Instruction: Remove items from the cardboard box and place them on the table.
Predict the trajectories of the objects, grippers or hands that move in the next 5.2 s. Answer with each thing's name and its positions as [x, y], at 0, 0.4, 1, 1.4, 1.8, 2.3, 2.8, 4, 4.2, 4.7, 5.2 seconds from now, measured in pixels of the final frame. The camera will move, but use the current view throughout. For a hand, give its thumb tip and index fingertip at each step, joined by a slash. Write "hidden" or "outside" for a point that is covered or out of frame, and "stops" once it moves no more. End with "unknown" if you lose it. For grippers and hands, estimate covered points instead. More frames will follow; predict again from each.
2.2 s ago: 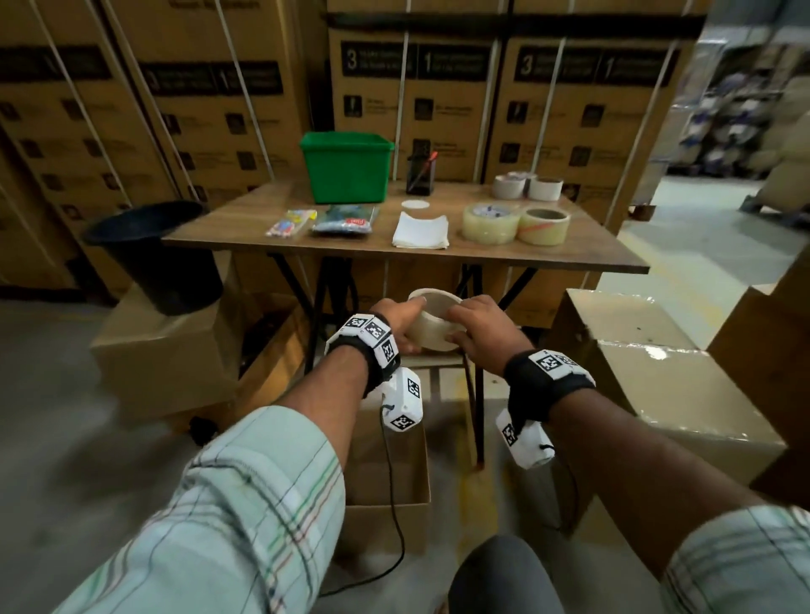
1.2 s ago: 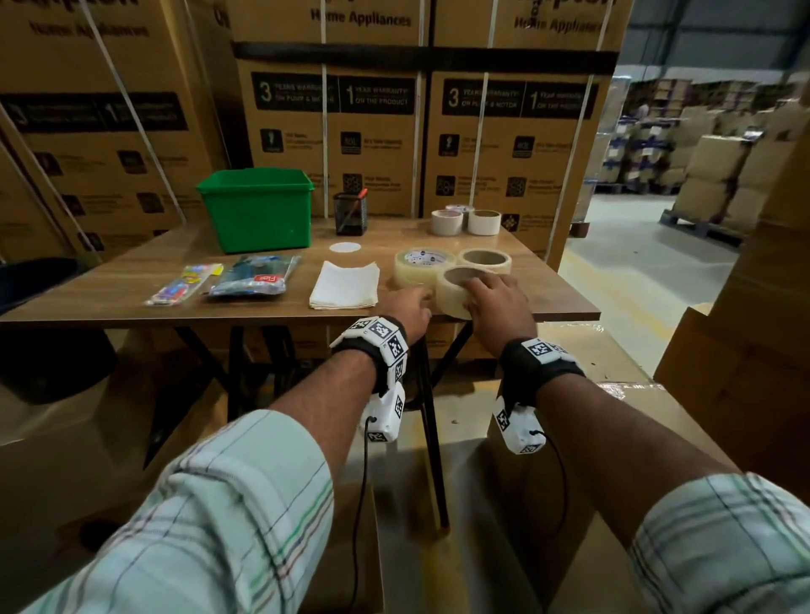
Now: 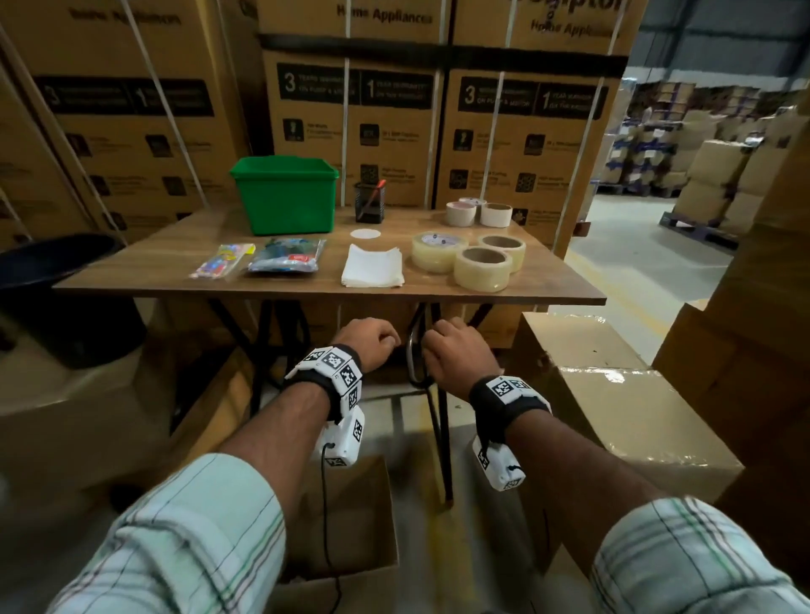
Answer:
red and white label roll: hidden [292, 587] [292, 587] [292, 587] [302, 559] [315, 523] [329, 485] [559, 264] [554, 263] [553, 262] [552, 273]
left hand: [391, 339]/[400, 345] [304, 424]/[311, 432] [284, 500]/[290, 501] [281, 498]/[292, 499] [283, 508]/[294, 503] [284, 510]/[293, 505] [296, 472]/[304, 473] [532, 281]/[542, 279] [536, 293]/[541, 291] [529, 296]/[546, 288] [426, 341]/[441, 340]
right hand: [425, 352]/[428, 349] [353, 439]/[357, 447] [300, 534]/[309, 536] [270, 576]/[280, 551] [281, 566]/[293, 563] [292, 540]/[307, 533] [332, 486]/[326, 470] [557, 258]/[573, 229] [553, 256]/[573, 234] [543, 271]/[565, 254] [471, 335]/[474, 333]

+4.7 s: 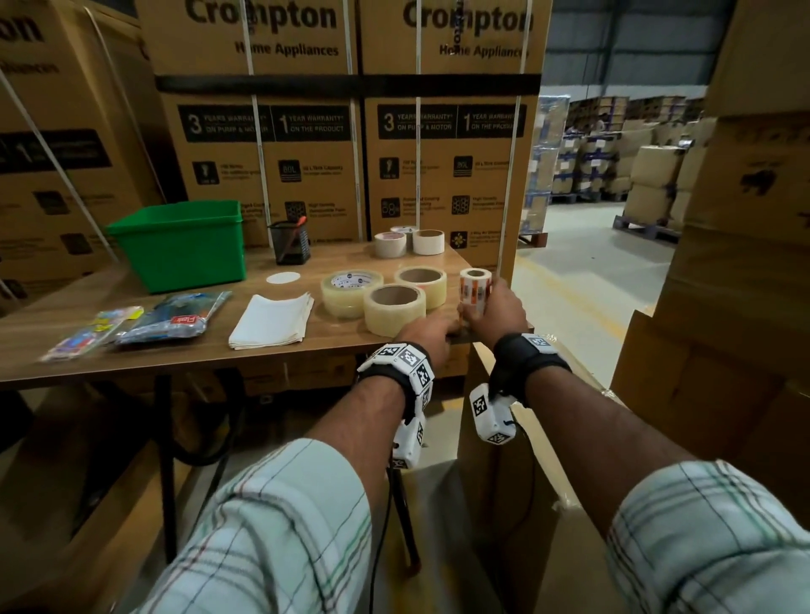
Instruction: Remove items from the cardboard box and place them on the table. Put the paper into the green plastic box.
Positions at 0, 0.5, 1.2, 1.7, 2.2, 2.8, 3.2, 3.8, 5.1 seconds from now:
small open cardboard box: outside outside outside outside [274, 523] [258, 515] [269, 524] [269, 524] hidden
left hand: [444, 337]/[465, 324] [325, 407]/[346, 401] [232, 603]/[237, 590] outside [215, 542]/[216, 522] [226, 529]/[224, 510] [180, 493]/[188, 476] [195, 361]/[207, 353] [245, 308]/[258, 305]
right hand: [461, 306]/[484, 283] [373, 396]/[377, 393] [314, 591]/[314, 567] [332, 600]/[328, 569] [311, 500]/[317, 484] [284, 520]/[292, 483] [247, 490]/[246, 463] [225, 377]/[226, 366] [287, 303]/[294, 293]

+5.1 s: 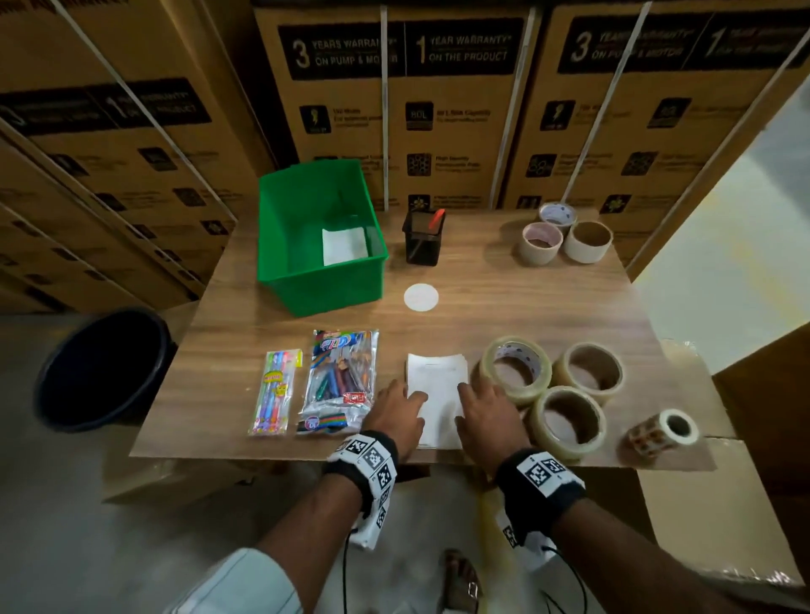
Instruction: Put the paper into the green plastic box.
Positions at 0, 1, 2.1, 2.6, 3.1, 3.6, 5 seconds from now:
stack of white paper: [437, 398] [436, 378] [315, 181] [325, 208] [331, 230] [329, 248] [329, 248]
left hand: [419, 415]/[423, 394] [419, 417]/[413, 391] [289, 200]/[300, 209] [311, 226]/[303, 219] [312, 254]/[315, 253] [318, 230]/[314, 236] [297, 288]/[306, 290]
right hand: [463, 423]/[463, 396] [461, 397]/[460, 383] [346, 205]/[346, 203] [351, 220]/[359, 221] [354, 238]/[363, 237] [348, 211]/[356, 213] [351, 311]/[336, 275]

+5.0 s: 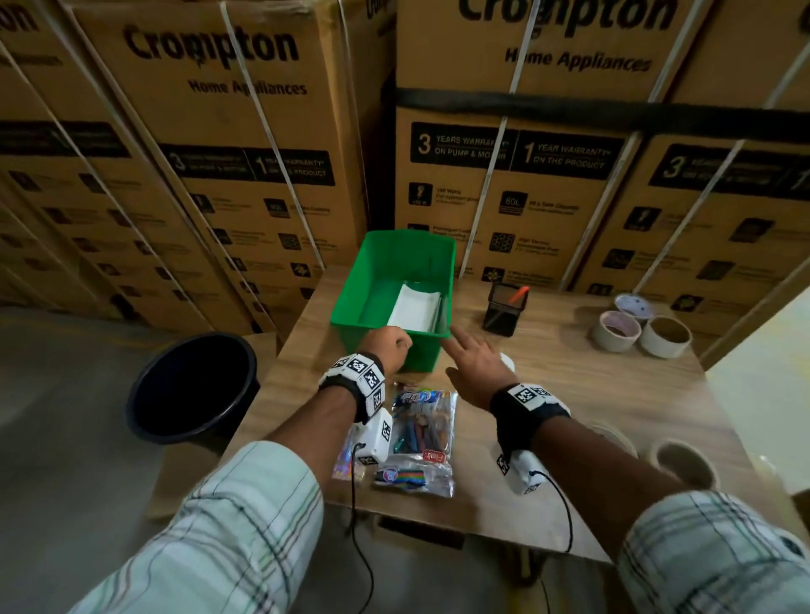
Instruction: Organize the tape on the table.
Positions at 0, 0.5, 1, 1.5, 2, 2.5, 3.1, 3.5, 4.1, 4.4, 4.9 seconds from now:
small tape roll with pinkish core: [616, 330] [616, 330] [616, 330] [616, 330] [620, 324] [647, 341] [712, 405] [700, 401] [704, 401] stops
small whitish tape roll with brown core: [666, 337] [666, 337] [666, 337] [671, 328] [658, 341] [701, 413] [721, 457] [725, 456] [733, 456] stops
small tape roll with white printed core: [632, 308] [632, 308] [632, 308] [632, 308] [632, 308] [632, 308] [632, 308] [632, 308] [631, 309] [648, 327] [714, 369]
left hand: [404, 341]/[409, 344] [498, 391]/[504, 396] [621, 391]/[623, 399] [643, 332]/[635, 337] [629, 337]/[632, 332] [653, 350]/[652, 353] [703, 414]/[711, 420] [663, 343]/[670, 353] [617, 329]/[624, 337] [628, 336]/[639, 344] [698, 387]/[703, 393]
right hand: [451, 371]/[440, 335] [524, 419]/[520, 404] [654, 412]/[648, 400] [683, 330]/[677, 330] [661, 334]/[658, 325] [709, 384]/[717, 383] [747, 447]/[745, 440] [699, 361]/[696, 359] [638, 328]/[633, 319] [668, 324]/[665, 315] [732, 377]/[718, 377]

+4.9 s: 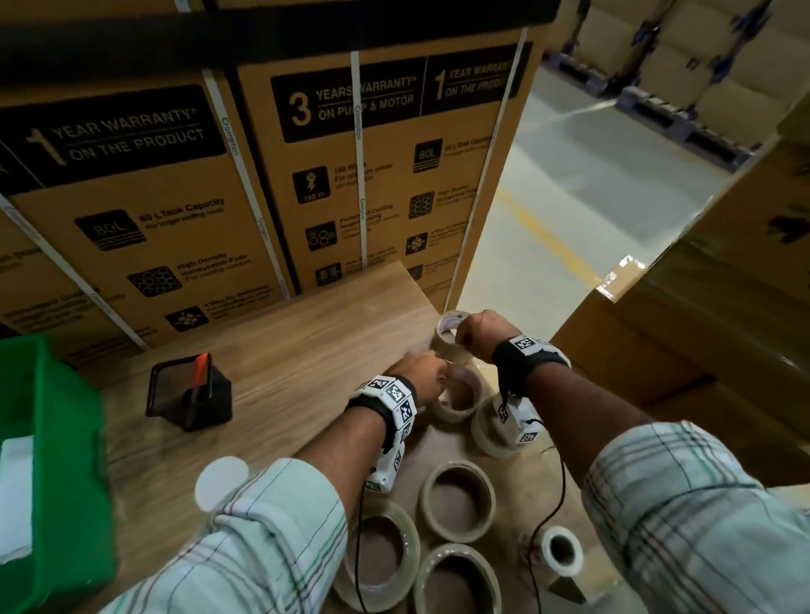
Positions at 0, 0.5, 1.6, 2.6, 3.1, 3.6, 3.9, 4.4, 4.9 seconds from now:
small tape roll with pinkish core: [457, 392] [442, 412] [435, 424] stops
small tape roll with white printed core: [452, 334] [453, 360] [458, 367] stops
thick clear tape roll with white core: [377, 555] [377, 555] [376, 543] [360, 508] [328, 491] [292, 382] [289, 354] [294, 345] [295, 343]
clear tape roll with brown core: [457, 501] [457, 501] [448, 512] [449, 489] [450, 492] [379, 348] [366, 321] [355, 318] [354, 318]
left hand: [442, 378]/[451, 375] [426, 401]/[420, 405] [382, 540]/[390, 526] [375, 578]/[381, 542] [341, 558]/[342, 522] [303, 415]/[306, 392] [302, 370]/[307, 345] [310, 355]/[314, 339] [301, 361]/[313, 344]
right hand: [467, 342]/[457, 344] [468, 377]/[464, 381] [445, 513]/[428, 510] [489, 539]/[470, 525] [484, 528]/[463, 506] [403, 374]/[389, 360] [375, 335]/[365, 327] [362, 327]/[351, 329] [369, 336]/[354, 331]

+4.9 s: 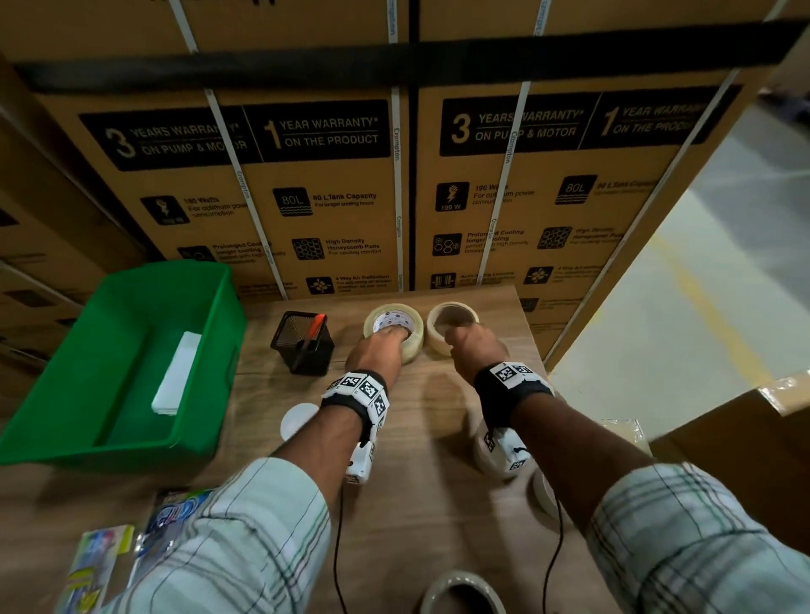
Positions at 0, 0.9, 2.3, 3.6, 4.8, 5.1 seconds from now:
clear tape roll with brown core: [462, 596] outside [431, 374] [430, 391] [430, 391] hidden
red and white label roll: outside outside outside hidden [543, 466] [523, 349]
left hand: [393, 348]/[408, 337] [393, 594]/[404, 577] [386, 399]/[394, 400] [429, 475]/[439, 466] [473, 461]/[479, 451] [476, 379]/[475, 372]
right hand: [459, 346]/[447, 337] outside [431, 399]/[430, 389] [470, 492]/[474, 476] [552, 483]/[545, 433] [529, 359]/[524, 323]

